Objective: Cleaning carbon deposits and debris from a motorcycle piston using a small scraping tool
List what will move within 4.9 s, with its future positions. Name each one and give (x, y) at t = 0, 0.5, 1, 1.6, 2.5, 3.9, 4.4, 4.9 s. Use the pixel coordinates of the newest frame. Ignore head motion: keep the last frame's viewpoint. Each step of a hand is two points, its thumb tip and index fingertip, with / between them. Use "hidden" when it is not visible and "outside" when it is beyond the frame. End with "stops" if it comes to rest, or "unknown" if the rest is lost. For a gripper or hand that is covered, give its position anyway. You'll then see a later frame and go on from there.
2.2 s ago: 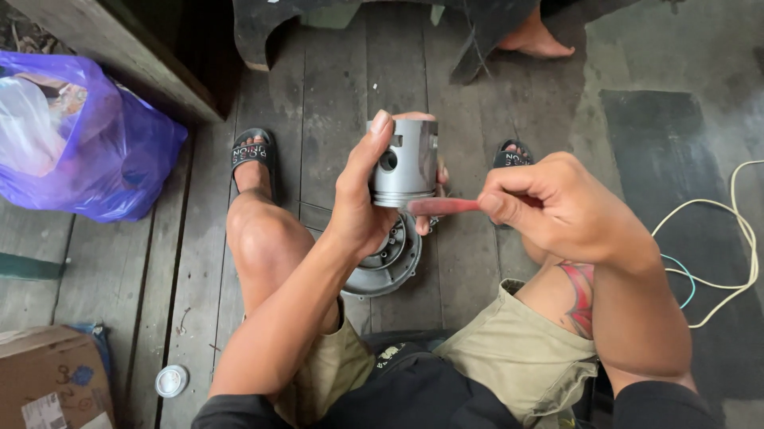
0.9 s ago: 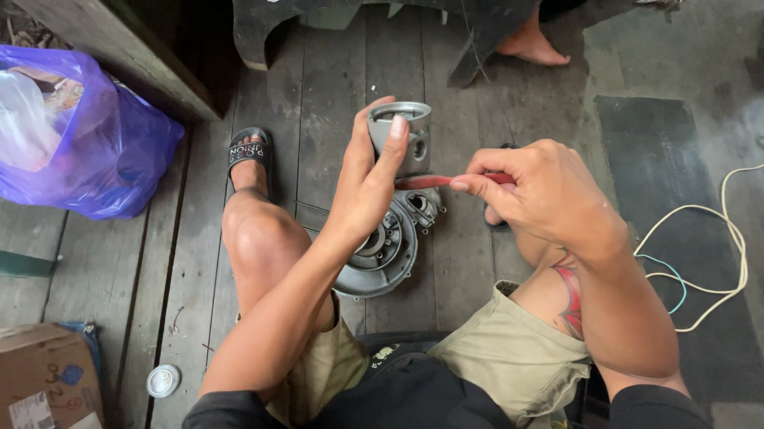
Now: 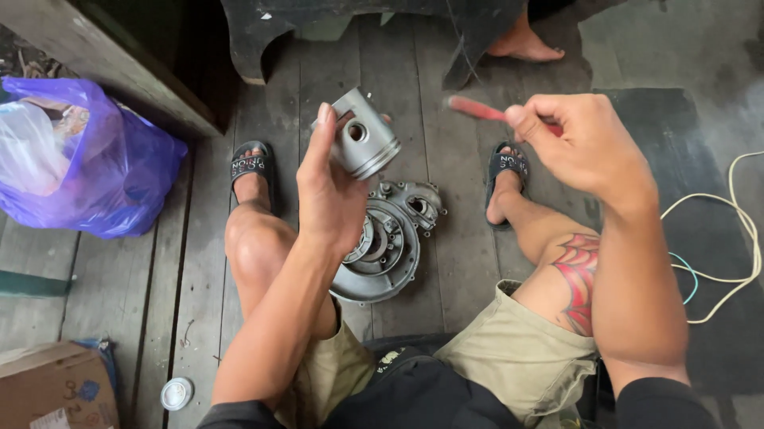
silver metal piston: (361, 133) (358, 128) (377, 124) (385, 136) (385, 148) (397, 151) (392, 149) (386, 150)
small red-handled brush: (506, 117) (457, 157) (454, 147) (458, 149) (458, 152) (449, 173) (442, 208) (461, 167)
left hand: (324, 111)/(357, 107) (338, 112)/(353, 112) (361, 133)/(363, 145) (379, 141)/(391, 130) (408, 168)/(368, 127) (377, 144)/(415, 159) (374, 144)/(400, 150) (367, 146)/(399, 147)
right hand: (511, 110)/(520, 146) (465, 158)/(465, 182) (459, 154)/(456, 172) (465, 148)/(474, 183) (464, 155)/(473, 187) (447, 178)/(451, 181) (453, 203)/(455, 204) (464, 166)/(459, 176)

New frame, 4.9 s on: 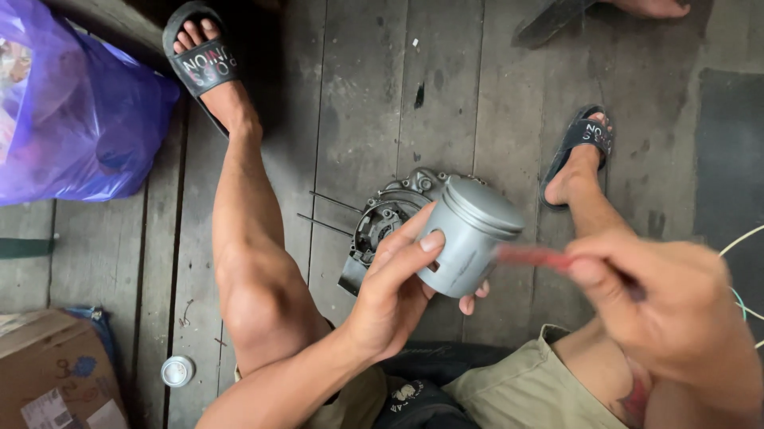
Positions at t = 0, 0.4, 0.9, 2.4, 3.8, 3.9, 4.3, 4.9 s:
silver metal piston: (468, 237) (456, 239) (464, 234) (508, 239) (422, 220) (408, 218) (469, 255) (494, 247)
small red-handled brush: (566, 261) (533, 277) (590, 253) (639, 258) (577, 241) (587, 244) (636, 285) (550, 289)
left hand: (445, 240)/(483, 222) (431, 238)/(471, 223) (469, 257)/(452, 183) (504, 289)/(525, 180) (404, 192)/(437, 167) (367, 169)/(434, 173) (453, 194)/(508, 230) (509, 212)/(493, 222)
right hand: (576, 269)/(557, 266) (536, 285)/(533, 286) (598, 258)/(591, 264) (661, 257)/(634, 291) (589, 252)/(586, 235) (593, 259)/(593, 243) (630, 298)/(645, 274) (553, 303)/(550, 293)

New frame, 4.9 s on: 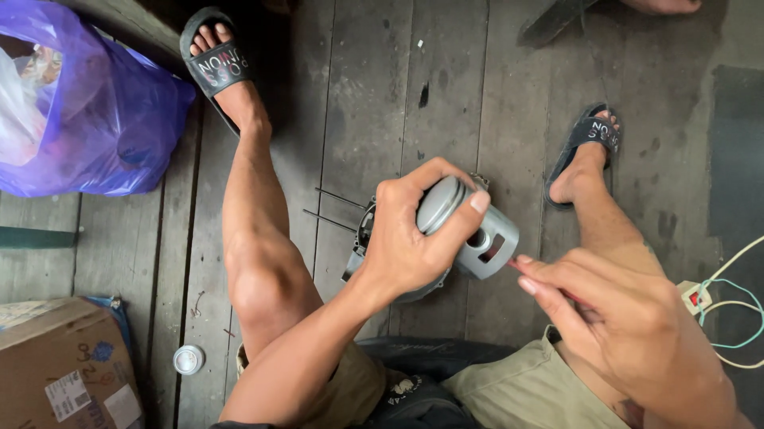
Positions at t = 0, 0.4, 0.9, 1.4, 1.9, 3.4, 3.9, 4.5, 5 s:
silver metal piston: (470, 228) (473, 230) (459, 232) (427, 210) (433, 152) (415, 127) (465, 184) (455, 185) (462, 192)
small red-handled brush: (528, 271) (539, 266) (526, 259) (551, 244) (543, 224) (545, 228) (537, 239) (557, 229) (528, 252)
left hand: (483, 194)/(471, 205) (479, 193)/(473, 213) (451, 213)/(458, 194) (403, 188)/(421, 168) (434, 173)/(403, 130) (423, 140)/(387, 100) (458, 178)/(459, 152) (445, 177)/(470, 160) (440, 171)/(491, 172)
right hand: (530, 284)/(528, 274) (534, 273)/(534, 271) (525, 260)/(526, 271) (548, 240)/(545, 241) (548, 235)/(546, 216) (559, 249)/(551, 233) (543, 258)/(547, 240) (566, 246)/(574, 234) (539, 268)/(543, 256)

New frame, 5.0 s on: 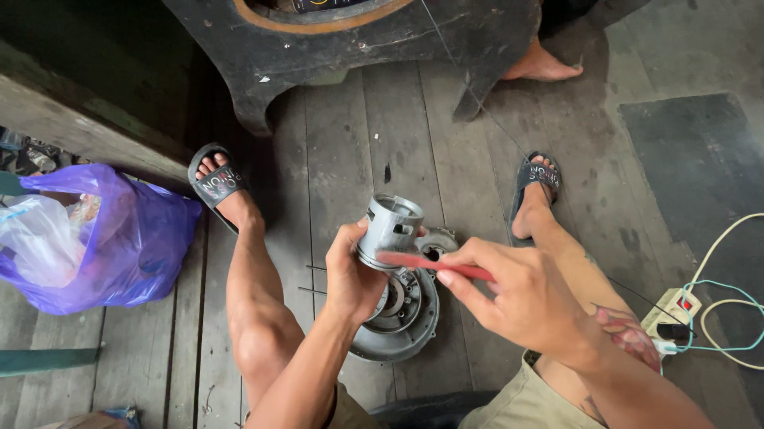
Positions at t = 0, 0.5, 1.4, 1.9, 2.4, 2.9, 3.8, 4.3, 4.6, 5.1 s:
silver metal piston: (389, 234) (393, 237) (400, 241) (399, 238) (400, 237) (402, 241) (403, 240) (404, 242) (406, 245) (406, 239)
small red-handled brush: (437, 265) (450, 251) (449, 260) (459, 248) (462, 251) (456, 260) (434, 281) (469, 249) (469, 241) (474, 239)
left hand: (367, 221)/(409, 216) (368, 219)/(412, 230) (380, 215)/(417, 225) (370, 212)/(413, 219) (369, 223)/(409, 226) (376, 233)/(415, 216) (381, 232)/(409, 222) (383, 234)/(418, 217) (383, 239)/(417, 223) (386, 232)/(420, 221)
right hand: (446, 274)/(449, 266) (456, 264)/(459, 252) (450, 272)/(455, 259) (463, 257)/(467, 246) (464, 260)/(466, 247) (458, 270)/(459, 259) (442, 289)/(442, 279) (467, 253)/(470, 241) (470, 247)/(476, 235) (475, 243)/(474, 236)

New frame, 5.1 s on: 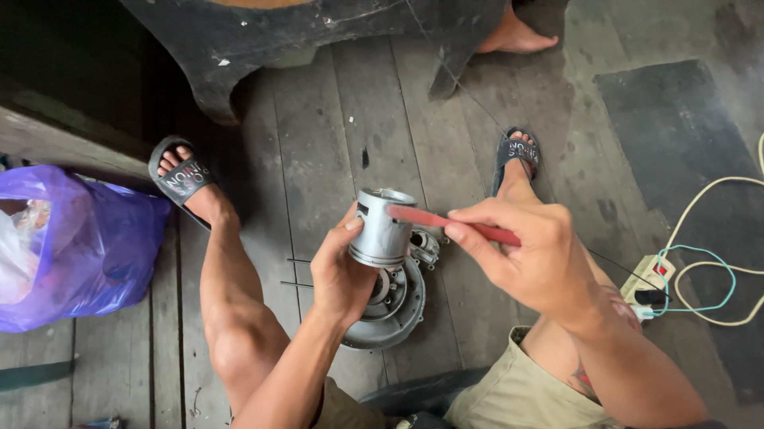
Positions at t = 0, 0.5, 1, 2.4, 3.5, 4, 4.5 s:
silver metal piston: (382, 228) (385, 221) (374, 222) (386, 218) (404, 228) (397, 230) (393, 242)
small red-handled brush: (452, 224) (431, 251) (441, 223) (453, 229) (450, 223) (448, 232) (467, 248)
left hand: (360, 222)/(396, 207) (376, 222)/(389, 193) (401, 241)/(355, 183) (396, 243)/(344, 175) (425, 253)/(394, 191) (415, 254)/(386, 191) (417, 268)/(383, 202)
right hand: (454, 228)/(453, 220) (429, 257)/(431, 245) (444, 227)/(445, 222) (456, 232)/(445, 231) (458, 225)/(453, 237) (454, 238)/(449, 229) (468, 253)/(464, 237)

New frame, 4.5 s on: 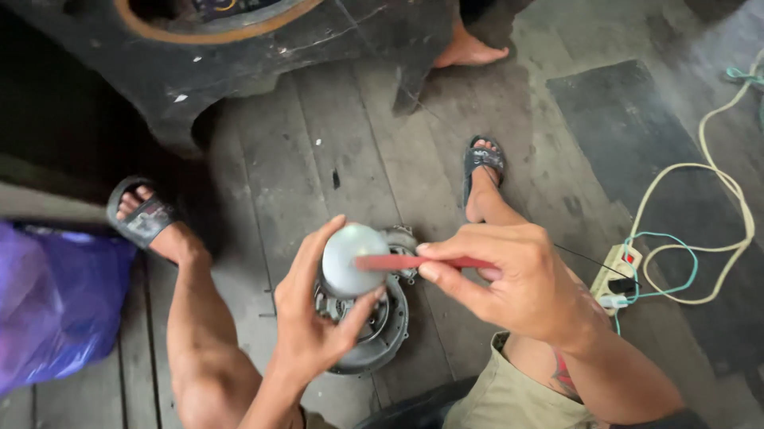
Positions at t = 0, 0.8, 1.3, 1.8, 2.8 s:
silver metal piston: (355, 262) (339, 290) (331, 291) (327, 288) (334, 285)
small red-handled brush: (426, 261) (410, 267) (411, 262) (403, 273) (408, 275)
left hand: (381, 286)/(340, 224) (338, 293)/(345, 230) (308, 275)/(342, 240) (304, 271)/(337, 236) (337, 293)/(335, 238)
right hand: (428, 266)/(422, 251) (410, 272)/(411, 263) (410, 265)/(410, 256) (401, 281)/(399, 274) (405, 282)/(390, 236)

